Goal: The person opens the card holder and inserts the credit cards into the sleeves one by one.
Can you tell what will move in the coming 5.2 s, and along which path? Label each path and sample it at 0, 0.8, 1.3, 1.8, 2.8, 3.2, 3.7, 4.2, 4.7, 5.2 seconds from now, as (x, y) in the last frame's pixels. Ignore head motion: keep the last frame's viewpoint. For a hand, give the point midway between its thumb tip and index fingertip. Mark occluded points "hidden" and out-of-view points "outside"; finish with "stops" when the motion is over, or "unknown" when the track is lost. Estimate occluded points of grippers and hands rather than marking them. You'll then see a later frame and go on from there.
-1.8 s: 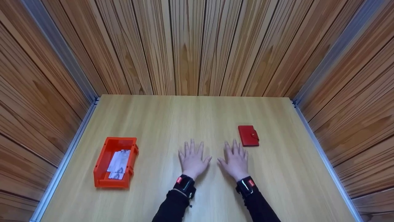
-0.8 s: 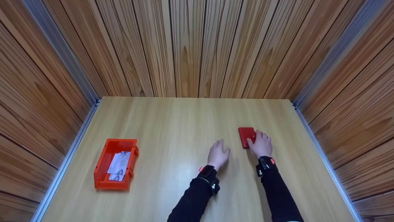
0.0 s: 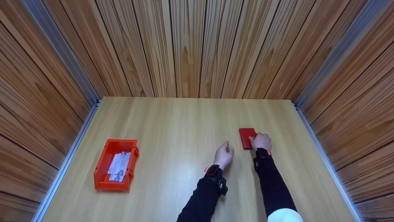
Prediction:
red card holder: (248, 138) (246, 142) (241, 146) (231, 148) (212, 151) (208, 152) stops
left hand: (233, 146) (234, 148) (231, 148) (226, 147) (208, 148) (204, 149) (204, 150) stops
right hand: (257, 138) (256, 143) (251, 145) (242, 146) (222, 151) (217, 152) stops

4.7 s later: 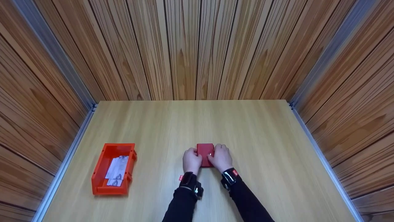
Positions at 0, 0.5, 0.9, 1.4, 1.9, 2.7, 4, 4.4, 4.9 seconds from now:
left hand: (201, 154) (201, 154) (201, 154) (201, 154) (201, 154) (201, 154) (212, 148) (215, 150) (212, 150)
right hand: (215, 154) (214, 154) (215, 153) (216, 152) (218, 152) (226, 153) stops

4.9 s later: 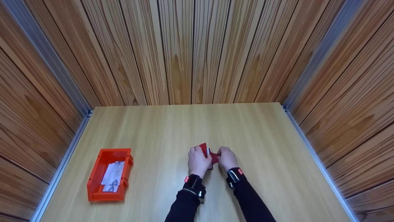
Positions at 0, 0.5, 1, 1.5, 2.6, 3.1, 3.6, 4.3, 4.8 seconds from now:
red card holder: (207, 155) (204, 157) (201, 158) (196, 159) stops
left hand: (208, 153) (201, 154) (193, 153) (183, 157) (180, 161) stops
right hand: (222, 157) (222, 157) (222, 157) (222, 157) (222, 156) (217, 153) (202, 156) (192, 167) (192, 168)

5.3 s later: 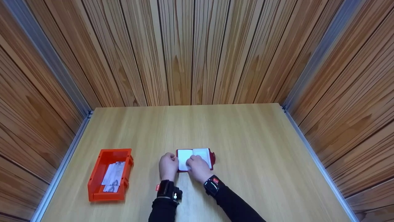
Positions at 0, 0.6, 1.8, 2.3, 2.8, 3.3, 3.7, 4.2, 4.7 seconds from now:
right hand: (192, 168) (191, 168) (207, 151) (209, 152) (209, 152) (208, 154) (207, 155) (203, 157) (198, 159)

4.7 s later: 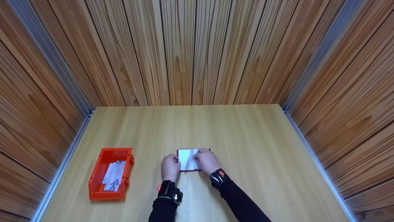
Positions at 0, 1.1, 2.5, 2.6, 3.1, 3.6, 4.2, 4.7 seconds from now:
right hand: (198, 159) (194, 159) (193, 159) (194, 159) (202, 156) (210, 157) stops

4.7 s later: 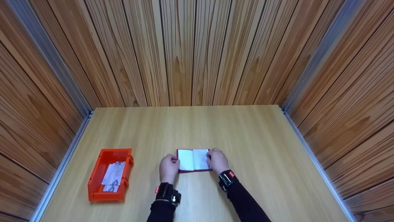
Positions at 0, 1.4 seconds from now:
left hand: (180, 160) (139, 151)

